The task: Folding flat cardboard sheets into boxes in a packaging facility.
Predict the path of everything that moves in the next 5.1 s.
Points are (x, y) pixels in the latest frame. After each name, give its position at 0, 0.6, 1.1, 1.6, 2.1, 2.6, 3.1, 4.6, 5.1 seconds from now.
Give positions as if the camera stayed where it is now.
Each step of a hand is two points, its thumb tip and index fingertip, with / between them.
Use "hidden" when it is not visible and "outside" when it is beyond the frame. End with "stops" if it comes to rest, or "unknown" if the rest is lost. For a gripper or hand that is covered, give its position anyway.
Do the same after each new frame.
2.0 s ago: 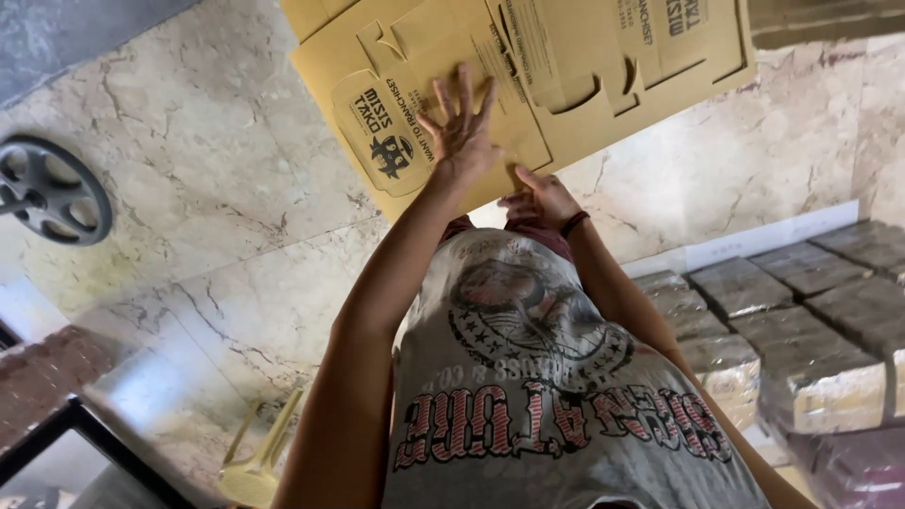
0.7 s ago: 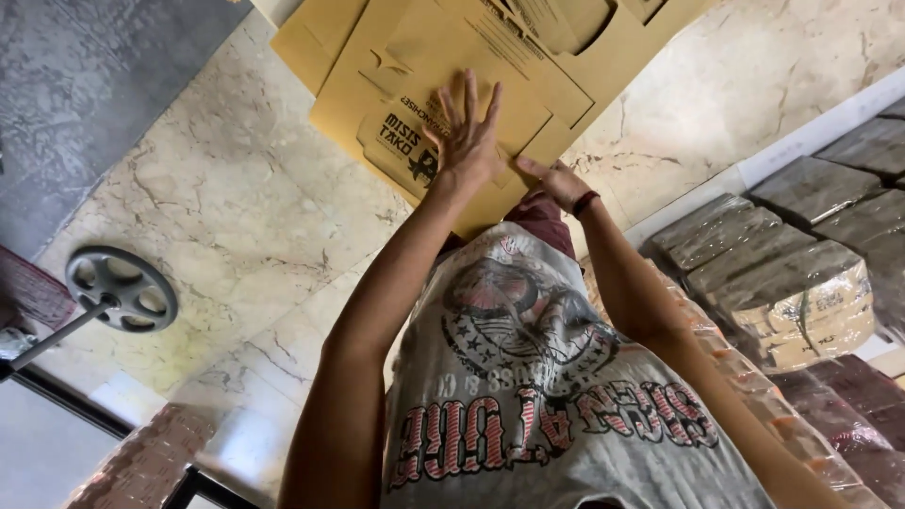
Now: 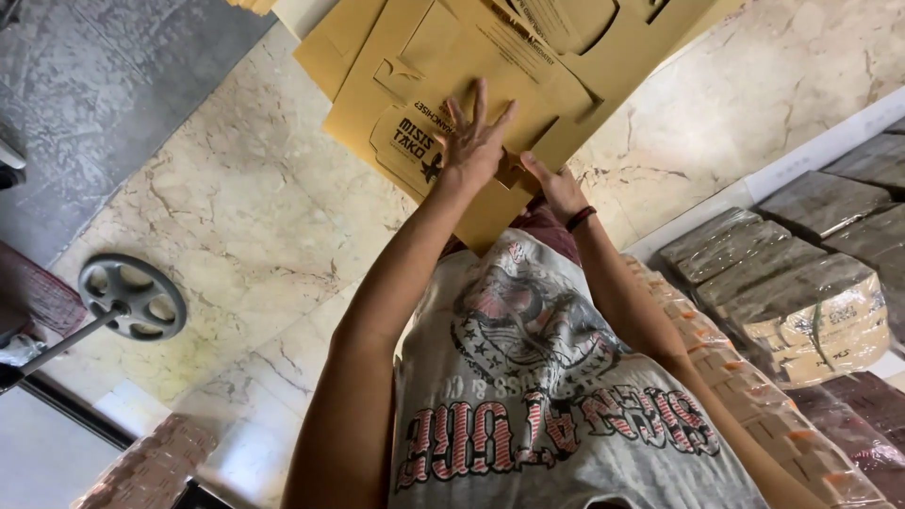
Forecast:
die-cut cardboard sheet frame: (516, 68) (529, 59) (529, 31) (525, 13) (538, 9) (540, 10) (528, 20) (571, 8) outside
left hand: (476, 151)/(511, 101) (476, 155)/(506, 110) (501, 202)/(432, 176) (457, 215)/(433, 215) (455, 204)/(432, 207) (437, 218)/(432, 218) (450, 206)/(423, 215) (397, 193)/(389, 191) (320, 97)/(294, 73)
right hand: (519, 158)/(522, 154) (521, 156)/(531, 166) outside outside outside outside outside outside outside

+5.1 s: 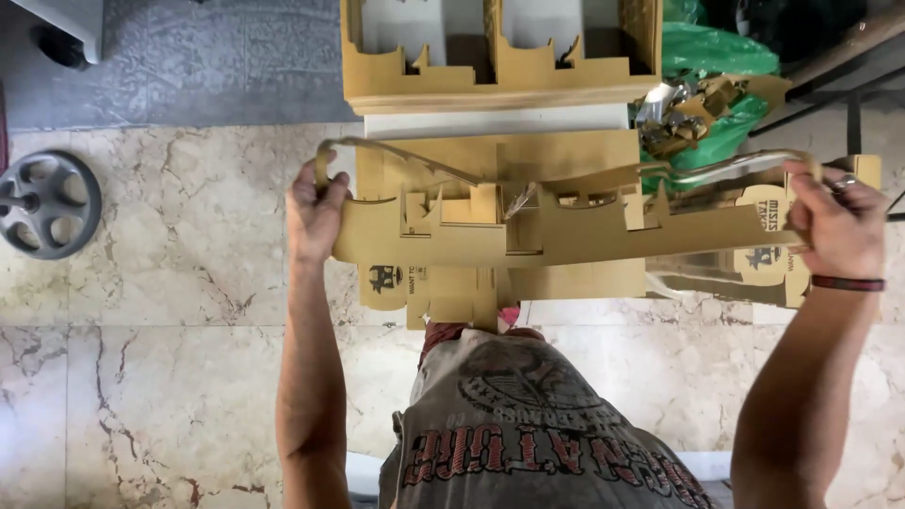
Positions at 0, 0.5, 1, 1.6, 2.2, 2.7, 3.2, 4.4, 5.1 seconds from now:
die-cut cardboard sheet frame: (544, 219) (603, 226) outside outside outside (479, 47) stops
left hand: (342, 178)/(338, 158) (367, 224)/(362, 203) outside (359, 36)/(344, 34) (387, 106)/(397, 47) (394, 112)/(352, 64) (395, 279)/(354, 267) (436, 235)/(432, 203) (387, 232)/(384, 199)
right hand: (796, 178)/(791, 169) (836, 240)/(818, 226) outside (659, 50)/(666, 50) (617, 104)/(626, 63) (634, 46)/(663, 16) (506, 255)/(520, 232) (471, 337)/(461, 332) (489, 291)/(502, 278)

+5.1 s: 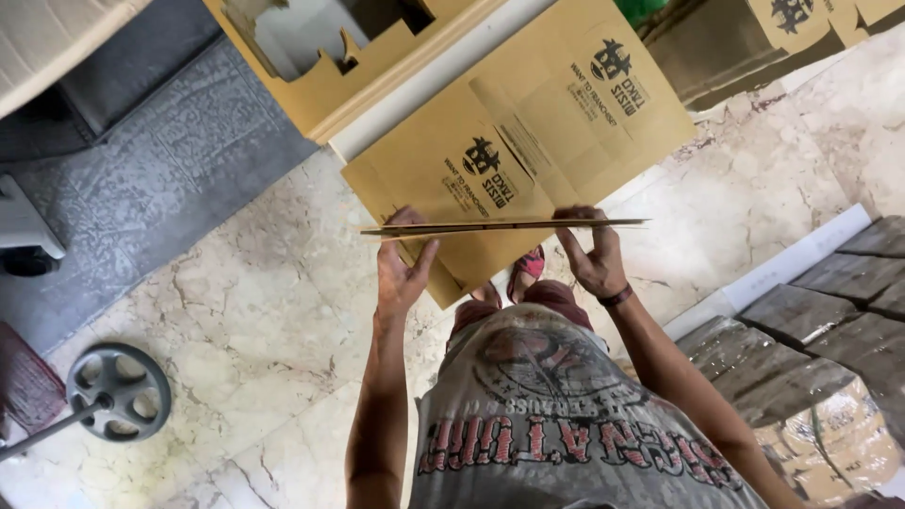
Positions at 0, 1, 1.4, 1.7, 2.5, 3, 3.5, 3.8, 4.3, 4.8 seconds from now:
bunch of printed box blanks: (498, 226) (293, 365) (370, 262) (501, 226) (506, 218) (493, 199) (491, 206) (492, 212) (491, 207) (501, 211)
right hand: (560, 226)/(566, 207) (279, 315)/(282, 319) (404, 232)/(398, 229) (554, 215)/(558, 224) (564, 173)/(560, 175) (566, 146)/(558, 157) (553, 157)/(550, 169) (559, 169)/(559, 179) (559, 163)/(555, 170) (570, 153)/(565, 157)

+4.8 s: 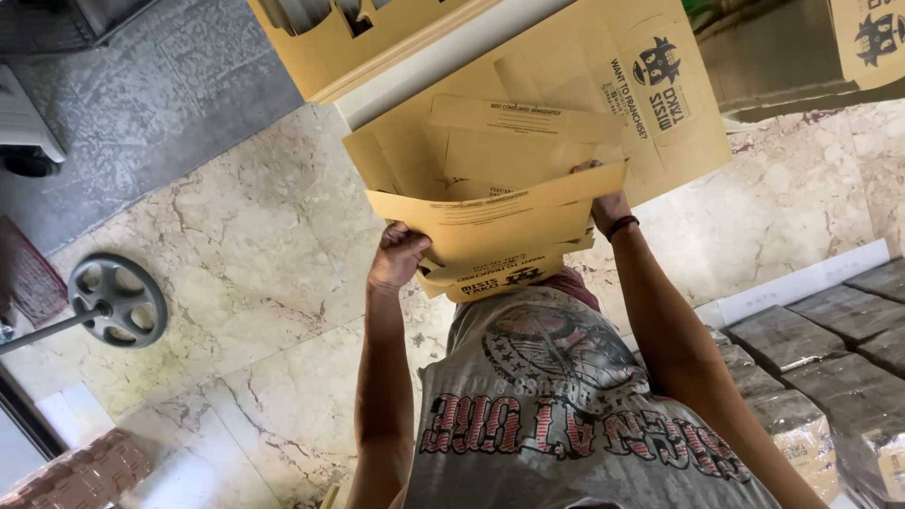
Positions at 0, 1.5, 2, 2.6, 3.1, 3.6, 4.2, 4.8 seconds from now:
bunch of printed box blanks: (498, 219) (524, 164) (528, 143) (862, 36) outside outside (873, 26) (873, 26)
printed flat cardboard sheets: (552, 106) (552, 106) (552, 106) (552, 106) (552, 106) (552, 106) (532, 131) (519, 135)
left hand: (430, 242)/(424, 228) (445, 193)/(430, 172) (461, 165)/(452, 154) outside outside outside (416, 191)/(384, 181) (353, 148)/(349, 133)
right hand: (583, 165)/(578, 168) (586, 189)/(593, 163) (617, 180)/(620, 172) (833, 140)/(849, 132) (898, 87)/outside (871, 99)/(900, 95) (707, 141)/(711, 138) (701, 143)/(702, 149)

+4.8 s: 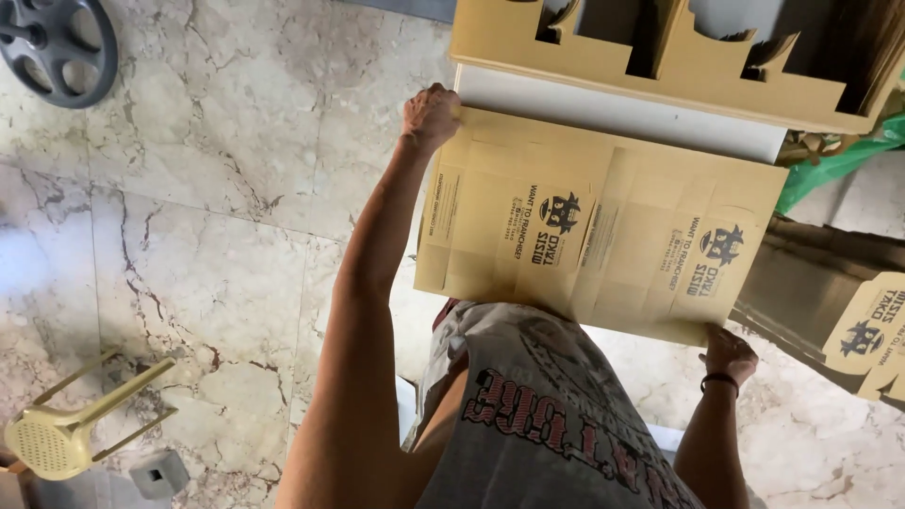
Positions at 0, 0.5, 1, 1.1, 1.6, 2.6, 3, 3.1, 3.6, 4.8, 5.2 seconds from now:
printed flat cardboard sheets: (597, 223) (599, 226) (598, 229) (596, 229) (595, 228) (594, 229) (593, 227) (591, 227) (594, 223) (601, 234) (608, 242)
left hand: (453, 122)/(458, 106) (459, 124)/(457, 109) (455, 117)/(454, 108) (454, 115)/(453, 116) (447, 109)/(451, 120) (453, 112)/(452, 108) (463, 124)/(471, 118) (464, 130)/(472, 123) (448, 221)/(443, 205) (414, 260)/(436, 238) (428, 268)/(425, 272)
right hand: (710, 327)/(705, 330) (706, 324)/(711, 328) (704, 323)/(709, 328) (704, 325)/(708, 329) (707, 325)/(707, 328) (705, 321)/(718, 328) (549, 178)/(562, 150) (498, 141)/(503, 112) (491, 143)/(487, 137) (533, 151)/(529, 146) (590, 134)/(579, 114)

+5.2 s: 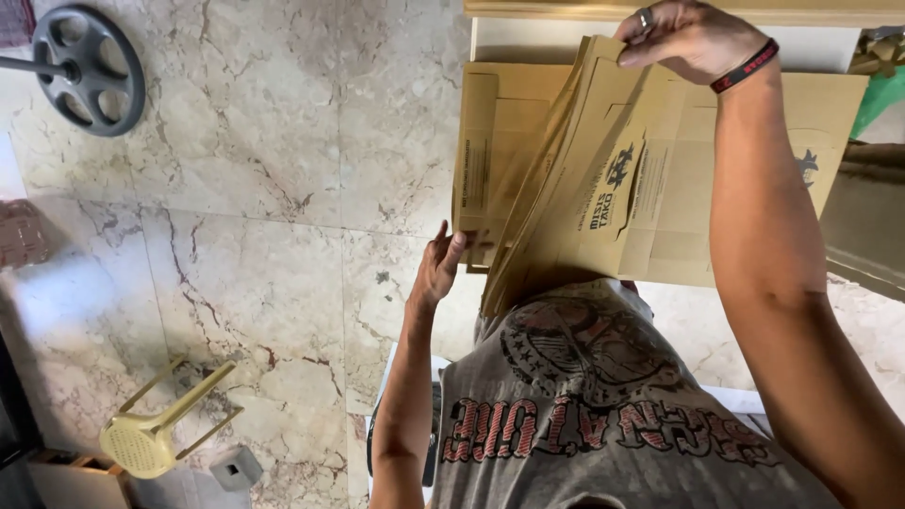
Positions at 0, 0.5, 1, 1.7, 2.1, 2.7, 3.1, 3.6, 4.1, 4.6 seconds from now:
printed flat cardboard sheets: (658, 181) (656, 176) (636, 174) (654, 195) (663, 194) (655, 188) (662, 180) (665, 190) (616, 205) (627, 205)
left hand: (465, 231)/(462, 237) (466, 242)/(487, 236) (459, 244)/(476, 224) (531, 250)/(535, 241) (539, 238)/(535, 236) (498, 237)/(489, 237) (505, 234)/(514, 227) (474, 246)/(465, 237) (449, 277)/(430, 265) (489, 257)/(458, 235)
right hand: (628, 62)/(613, 41) (546, 64)/(542, 39) (631, 280)/(621, 292) (684, 276)/(648, 290) (756, 271)/(700, 256) (779, 260)/(761, 260) (778, 258)/(772, 260) (801, 282)/(822, 273) (771, 310)/(750, 297) (757, 294)/(743, 289)

